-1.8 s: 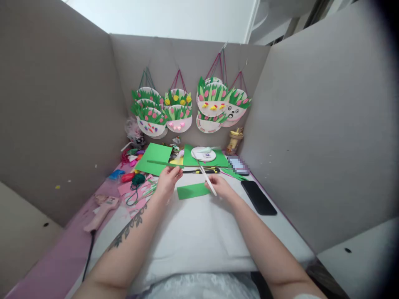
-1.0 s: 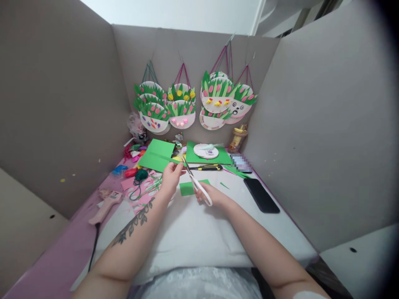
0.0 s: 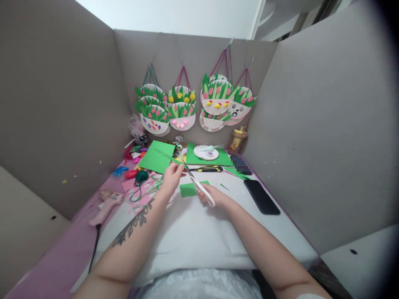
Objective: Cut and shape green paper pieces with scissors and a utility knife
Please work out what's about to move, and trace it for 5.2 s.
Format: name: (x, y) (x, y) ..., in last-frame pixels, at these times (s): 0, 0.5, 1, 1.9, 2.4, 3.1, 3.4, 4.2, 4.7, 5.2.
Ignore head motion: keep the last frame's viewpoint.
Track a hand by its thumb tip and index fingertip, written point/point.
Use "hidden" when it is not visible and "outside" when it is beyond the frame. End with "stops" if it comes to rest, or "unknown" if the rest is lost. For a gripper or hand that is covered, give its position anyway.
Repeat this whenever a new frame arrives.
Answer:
narrow green paper leaf strip: (171, 158) (172, 157) (173, 157) (177, 159) (177, 159) (179, 161) (179, 161) (183, 164) (183, 165) (186, 167)
right hand: (199, 200)/(198, 194) (200, 198)/(199, 194) (200, 196)/(202, 194) (203, 198)/(201, 195) stops

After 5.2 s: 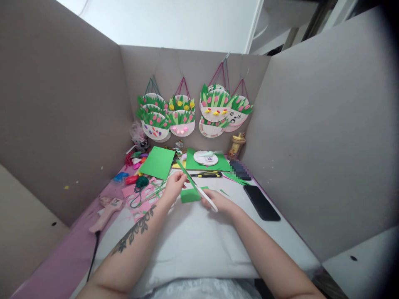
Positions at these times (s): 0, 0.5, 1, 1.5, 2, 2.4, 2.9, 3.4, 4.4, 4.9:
white-handled scissors: (200, 191) (201, 192) (200, 192) (200, 191) (201, 192) (201, 192) (202, 193) (207, 190) (210, 183) (210, 183)
narrow green paper leaf strip: (186, 173) (186, 174) (189, 178) (190, 180) (192, 184) (192, 187) (192, 191) (192, 189) (195, 181) (194, 179)
left hand: (188, 176)/(187, 180) (184, 172)/(183, 176) (188, 175)/(187, 178) (186, 173)/(187, 176) (187, 175)/(185, 180) (186, 174)/(184, 179) (187, 176)/(186, 181) (188, 175)/(186, 180) (185, 175)/(181, 171) (199, 183)/(194, 189)
right hand: (206, 205)/(204, 202) (206, 205)/(205, 203) (206, 205)/(204, 202) (206, 205)/(204, 203) (206, 205)/(204, 203) (205, 205)/(205, 203) (206, 205)/(205, 203) (205, 196)/(208, 195) (198, 191)/(199, 195) (198, 191)/(199, 194)

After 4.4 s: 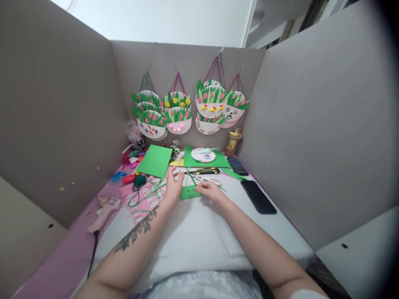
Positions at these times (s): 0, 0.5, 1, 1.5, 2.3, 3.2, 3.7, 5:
left hand: (182, 172)/(178, 168) (196, 180)/(191, 186) (189, 178)/(185, 183) (189, 174)/(188, 177) (188, 176)/(184, 179) (197, 186)/(198, 188) (194, 180)/(191, 184) (196, 179)/(195, 182)
right hand: (195, 188)/(197, 191) (195, 188)/(197, 190) (196, 190)/(198, 193) (198, 188)/(201, 191) (196, 187)/(199, 192) (197, 185)/(195, 184) (202, 183)/(199, 182) (199, 184)/(198, 187)

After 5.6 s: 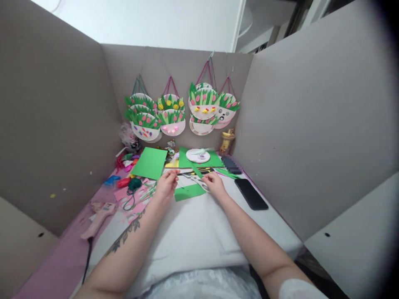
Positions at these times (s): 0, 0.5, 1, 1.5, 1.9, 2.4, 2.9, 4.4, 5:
narrow green paper leaf strip: (197, 172) (181, 179) (189, 177) (192, 177) (229, 170) (228, 173) stops
small green paper rectangle: (190, 192) (190, 192) (190, 192) (190, 192) (190, 192) (190, 192) (190, 192) (188, 188) (185, 200)
left hand: (179, 171)/(179, 173) (191, 182)/(190, 181) (180, 174)/(176, 174) (177, 174)/(174, 173) (178, 175)/(174, 175) (185, 182)/(184, 183) (184, 182)/(184, 182) (180, 186)/(179, 182) (182, 190)/(190, 186)
right hand: (202, 178)/(203, 180) (192, 184)/(194, 184) (200, 181)/(199, 178) (205, 179)/(203, 176) (243, 171)/(242, 168) (243, 174)/(242, 170) (237, 187)/(241, 173) (198, 189)/(192, 181) (196, 198)/(190, 201)

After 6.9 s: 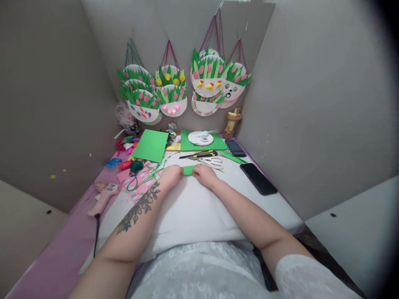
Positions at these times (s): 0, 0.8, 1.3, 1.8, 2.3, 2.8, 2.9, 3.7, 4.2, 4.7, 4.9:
left hand: (180, 176)/(181, 176) (180, 173)/(179, 175) (178, 174)/(174, 175) (181, 176)/(184, 175) (181, 176)/(183, 178) (164, 173)/(171, 171) (164, 169)/(171, 166) (184, 178)/(188, 179) (178, 178)/(180, 180) (181, 177)/(181, 180) (175, 178)/(175, 181)
right hand: (194, 173)/(193, 175) (195, 170)/(195, 172) (198, 170)/(198, 171) (203, 170)/(200, 169) (195, 176)/(191, 177) (209, 171)/(204, 172) (209, 170)/(204, 169) (197, 178)/(192, 178) (198, 177)/(194, 178) (192, 178)/(187, 178) (199, 178)/(194, 177)

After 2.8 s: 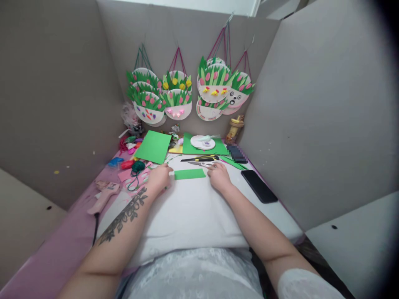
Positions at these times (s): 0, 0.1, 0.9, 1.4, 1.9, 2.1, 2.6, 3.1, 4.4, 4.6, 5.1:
small green paper rectangle: (190, 174) (190, 174) (190, 172) (189, 173) (187, 173) (188, 173) (189, 173) (189, 173) (164, 148) (175, 150) (172, 151)
left hand: (166, 174)/(172, 172) (166, 170)/(172, 168) (185, 181)/(188, 182) (179, 180)/(180, 183) (182, 180)/(182, 183) (176, 180)/(176, 183) (174, 181)/(174, 182) (183, 178)/(184, 179) (161, 158)/(163, 161) (166, 158)/(168, 161) (166, 159)/(167, 160)
right hand: (210, 175)/(205, 176) (210, 174)/(205, 173) (198, 181)/(192, 181) (199, 181)/(195, 181) (193, 181)/(188, 180) (200, 181)/(195, 180) (205, 177)/(202, 178) (197, 177)/(195, 177) (182, 159)/(180, 157) (186, 169)/(184, 168) (183, 169)/(181, 167)

